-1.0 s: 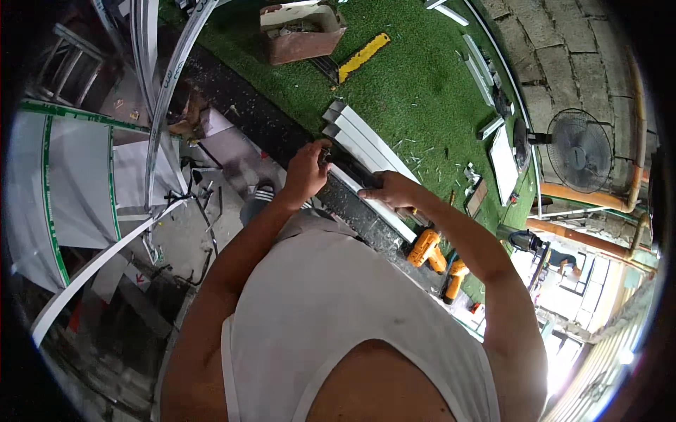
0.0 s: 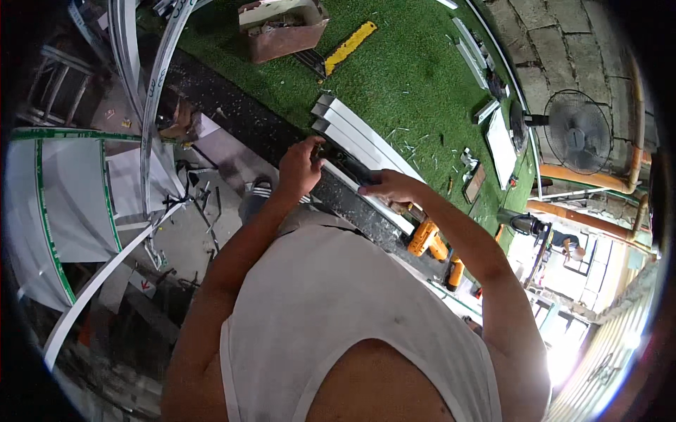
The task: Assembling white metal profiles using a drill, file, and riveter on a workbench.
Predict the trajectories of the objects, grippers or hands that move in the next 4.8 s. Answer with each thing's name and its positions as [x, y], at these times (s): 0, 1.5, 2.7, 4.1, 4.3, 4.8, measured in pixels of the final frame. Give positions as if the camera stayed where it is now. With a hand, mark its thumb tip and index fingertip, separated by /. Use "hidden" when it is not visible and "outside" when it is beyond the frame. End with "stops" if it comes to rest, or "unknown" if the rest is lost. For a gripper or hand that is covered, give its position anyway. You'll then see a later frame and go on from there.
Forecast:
long white metal profile: [368, 197] [382, 203] [434, 224] stops
metal file with blue handle: hidden [474, 229] [473, 226] [397, 148] [393, 167] [414, 186]
small white metal bracket: hidden hidden [409, 178] hidden [364, 88] [372, 97]
left hand: [315, 164]/[318, 144] [305, 166]/[301, 147] [406, 184]/[409, 173] [362, 172]/[365, 168] [366, 154]/[371, 149] [358, 90]/[369, 86]
right hand: [363, 191]/[374, 191] [371, 205]/[373, 191] [456, 225]/[459, 223] [358, 216]/[376, 181] [368, 213]/[386, 183] [384, 232]/[402, 203]

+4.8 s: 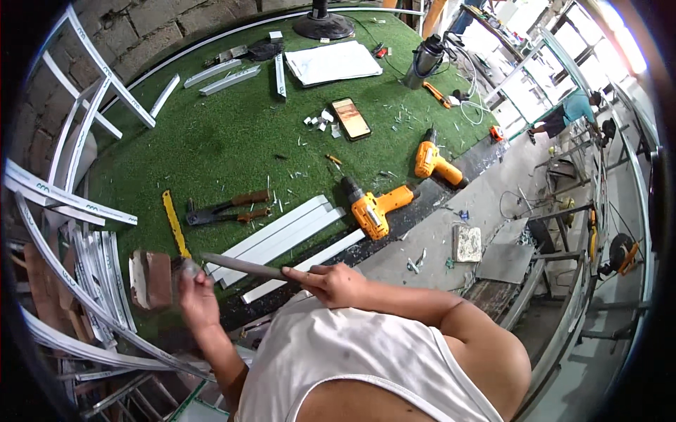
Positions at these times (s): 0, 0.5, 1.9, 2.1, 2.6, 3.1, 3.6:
metal file with blue handle: [259, 270] [256, 225] [296, 202] [294, 183] [284, 197] [309, 201] [309, 201]
small white metal bracket: [190, 267] hidden hidden hidden hidden [245, 259] [255, 252]
left hand: [181, 281]/[181, 268] [246, 234]/[241, 221] [247, 196]/[248, 185] [281, 204]/[286, 192] [271, 208]/[273, 205] [238, 266]/[238, 259] [248, 258]/[248, 251]
right hand: [313, 288]/[286, 269] [311, 264]/[286, 242] [339, 234]/[319, 208] [332, 225]/[317, 199] [326, 229]/[307, 207] [329, 142]/[336, 119] [332, 128]/[345, 107]

